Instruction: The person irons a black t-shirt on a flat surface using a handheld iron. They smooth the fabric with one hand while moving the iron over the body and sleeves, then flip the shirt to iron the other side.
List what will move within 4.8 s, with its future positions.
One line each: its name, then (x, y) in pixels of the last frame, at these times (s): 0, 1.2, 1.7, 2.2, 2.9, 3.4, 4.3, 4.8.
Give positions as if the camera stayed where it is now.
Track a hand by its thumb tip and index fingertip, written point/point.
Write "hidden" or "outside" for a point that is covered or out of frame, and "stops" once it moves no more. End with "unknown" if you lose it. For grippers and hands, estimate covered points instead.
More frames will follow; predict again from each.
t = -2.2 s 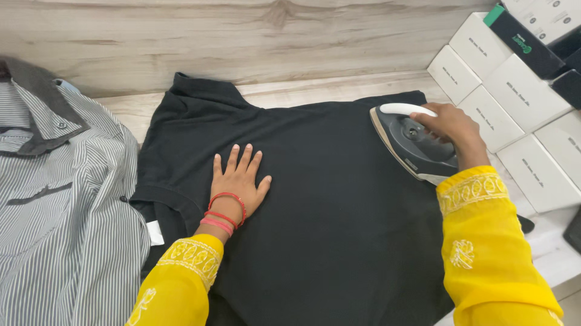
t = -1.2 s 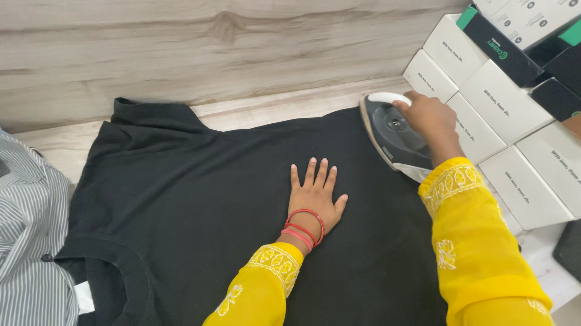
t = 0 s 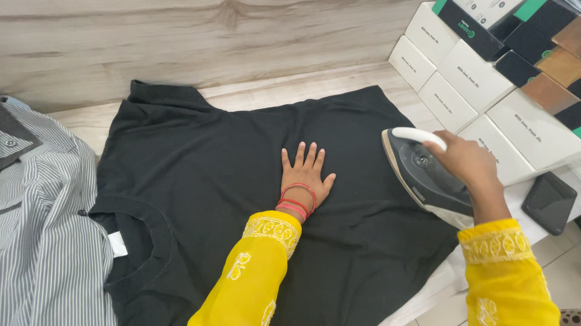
dark gray iron with white handle: (430, 172) (479, 101) (471, 101) (471, 101) (471, 101) (471, 101) (471, 101) (477, 94)
black t-shirt: (263, 204) (263, 204) (263, 204) (274, 200) (289, 236) (286, 230) stops
left hand: (332, 176)/(321, 148) (333, 180)/(321, 153) (282, 175)/(273, 147) (209, 170)/(189, 145) (230, 252)/(211, 218) (197, 168)/(174, 149) (230, 162)/(221, 137) (367, 201)/(361, 173)
right hand: (424, 148)/(435, 136) (455, 134)/(495, 133) (300, 164)/(304, 139) (291, 146)/(298, 122) (317, 186)/(318, 161) (229, 127)/(236, 119) (417, 93)/(433, 78) (453, 129)/(474, 124)

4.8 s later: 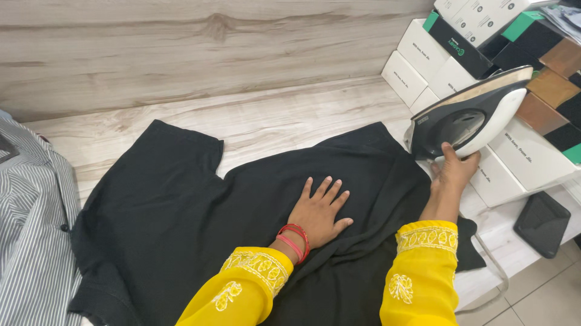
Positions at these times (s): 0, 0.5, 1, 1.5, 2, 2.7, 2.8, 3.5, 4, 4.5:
dark gray iron with white handle: (468, 118) (460, 102) (299, 164) (148, 161) (138, 166) (148, 152) (147, 152) (175, 144) (159, 157) (142, 153)
left hand: (351, 222)/(347, 193) (352, 217)/(346, 189) (160, 186)/(151, 173) (78, 180)/(64, 166) (101, 180)/(66, 170) (148, 189)/(117, 171) (149, 189)/(118, 171) (147, 195)/(127, 172) (147, 192)/(118, 172) (148, 194)/(123, 174)
right hand: (443, 151)/(464, 146) (448, 126)/(465, 122) (326, 123)/(336, 129) (157, 128)/(149, 128) (125, 146)/(123, 142) (122, 125)/(133, 106) (121, 125)/(132, 106) (156, 121)/(167, 101) (146, 156)/(151, 133) (115, 133)/(134, 115)

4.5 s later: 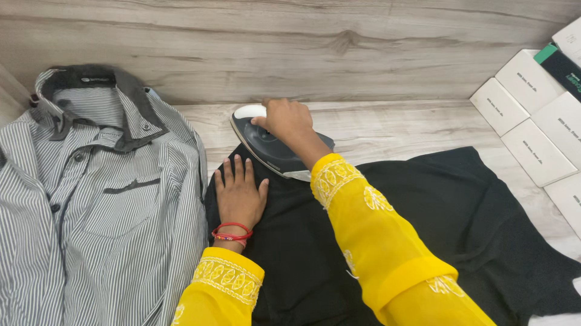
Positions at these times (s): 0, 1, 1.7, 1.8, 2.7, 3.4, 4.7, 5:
dark gray iron with white handle: (274, 143) (353, 145) outside outside (545, 139) stops
black t-shirt: (338, 254) (338, 254) (338, 254) (338, 254) (338, 254) (360, 246) (334, 81) (330, 33)
left hand: (266, 181)/(246, 160) (265, 178)/(246, 156) (364, 222)/(353, 187) (363, 218)/(352, 184) (362, 209)/(354, 181) (280, 205)/(255, 163) outside unknown
right hand: (252, 124)/(265, 109) (336, 124)/(348, 111) (556, 140)/(577, 129) (548, 143)/(572, 136) (442, 164)/(460, 154) (422, 175)/(438, 159) outside (569, 32)/(567, 12)

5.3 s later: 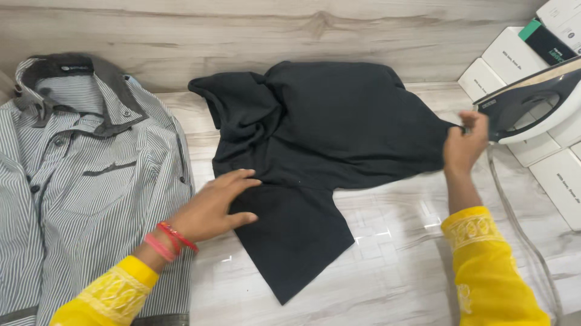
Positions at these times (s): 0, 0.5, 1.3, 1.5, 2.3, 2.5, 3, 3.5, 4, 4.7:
dark gray iron with white handle: (528, 107) (528, 107) (528, 107) (528, 107) (528, 107) (528, 107) (528, 107) (528, 107) outside (491, 105)
left hand: (255, 219)/(259, 184) (302, 212)/(298, 181) (309, 227)/(310, 192) (316, 246)/(323, 213) (326, 259)/(332, 220) (329, 255)/(331, 218) (368, 216)/(365, 187) (366, 220)/(363, 190) (366, 221)/(363, 191) (356, 199)/(354, 177)
right hand: (453, 129)/(461, 113) (334, 163)/(341, 144) (315, 173)/(316, 157) (325, 166)/(326, 151) (331, 164)/(332, 148) (331, 161)/(332, 146) (507, 132)/(537, 119) (516, 137)/(571, 132) (518, 129)/(546, 122) (457, 112)/(468, 97)

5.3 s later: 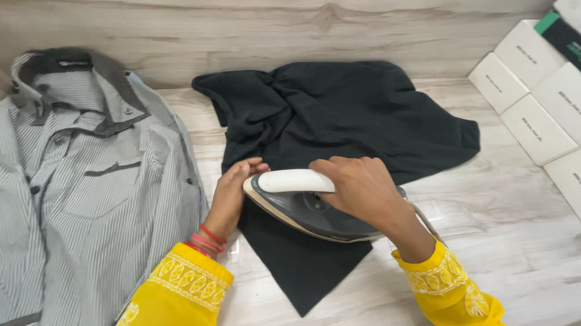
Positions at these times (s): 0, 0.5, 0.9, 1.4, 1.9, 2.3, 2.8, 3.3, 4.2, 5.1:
dark gray iron with white handle: (318, 204) (302, 213) (283, 229) (276, 248) (274, 220) (289, 238) (289, 266) (304, 237) (308, 249) (352, 232)
left hand: (246, 165)/(261, 161) (257, 172)/(269, 169) (268, 190)/(276, 188) (271, 194)/(277, 187) (254, 170)/(268, 170) (266, 190)/(274, 180) (264, 186)/(273, 180) (264, 186)/(274, 180) (264, 184)/(273, 175) (332, 287)/(341, 243)
right hand: (320, 194)/(313, 169) (300, 212)/(292, 187) (293, 233)/(269, 208) (278, 252)/(258, 228) (284, 210)/(266, 189) (313, 220)/(288, 198) (305, 265)/(274, 235) (315, 229)/(293, 203) (312, 245)/(291, 223) (389, 197)/(390, 154)

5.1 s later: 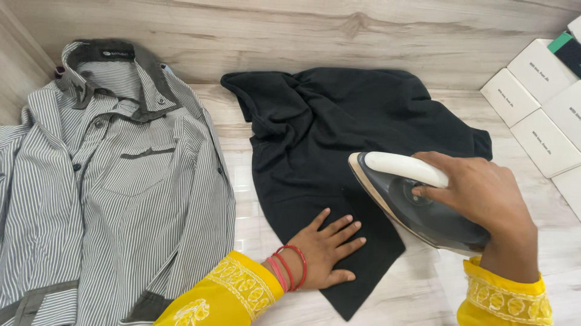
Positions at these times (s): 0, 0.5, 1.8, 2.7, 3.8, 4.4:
dark gray iron with white handle: (419, 199) (360, 182) (313, 153) (310, 185) (357, 167) (401, 162)
black t-shirt: (347, 147) (340, 159) (329, 166) stops
left hand: (353, 279)/(362, 239) (343, 312)/(360, 280) (242, 156)/(241, 137) (231, 150)/(237, 131) (246, 157)/(242, 138) (321, 207)/(315, 171)
right hand: (415, 195)/(417, 156) (345, 167)/(346, 141) (287, 136)/(290, 116) (292, 190)/(280, 168) (327, 149)/(334, 131) (391, 143)/(401, 117)

